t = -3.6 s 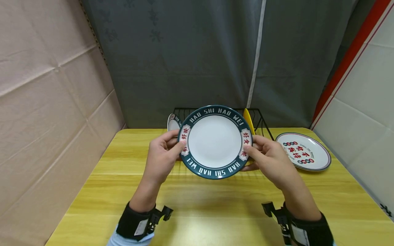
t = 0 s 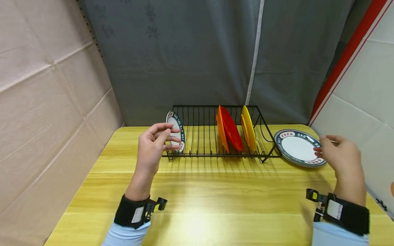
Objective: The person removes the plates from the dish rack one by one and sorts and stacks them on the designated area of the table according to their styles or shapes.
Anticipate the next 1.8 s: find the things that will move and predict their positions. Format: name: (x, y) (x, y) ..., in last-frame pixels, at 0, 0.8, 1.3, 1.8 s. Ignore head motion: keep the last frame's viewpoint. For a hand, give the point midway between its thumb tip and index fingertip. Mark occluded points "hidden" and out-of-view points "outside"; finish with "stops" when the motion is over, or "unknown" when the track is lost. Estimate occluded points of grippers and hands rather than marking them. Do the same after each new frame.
left hand: (172, 128) (168, 126) (167, 124) (169, 116)
right hand: (331, 137) (261, 126) (260, 128) (256, 130)

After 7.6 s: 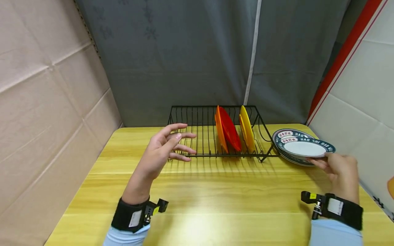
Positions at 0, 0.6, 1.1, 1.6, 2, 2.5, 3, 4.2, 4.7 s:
yellow plate: (247, 129) (247, 129) (247, 129) (247, 129) (247, 129) (247, 129) (247, 129) (247, 127) (248, 117)

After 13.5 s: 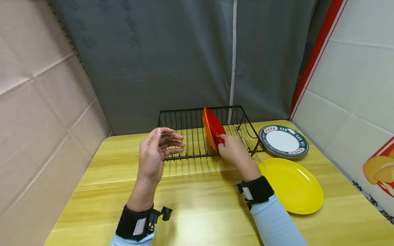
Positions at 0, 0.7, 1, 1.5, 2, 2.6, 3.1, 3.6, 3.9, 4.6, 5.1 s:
red plate: (215, 127) (217, 125) (220, 125) (223, 111) (180, 126) (180, 129) (193, 134) (195, 138) stops
left hand: (168, 131) (166, 130) (166, 130) (167, 130) (154, 119) (148, 119) (159, 122) stops
right hand: (221, 142) (222, 141) (225, 137) (230, 128) (206, 140) (222, 119) (228, 115) (230, 117) (230, 117) unknown

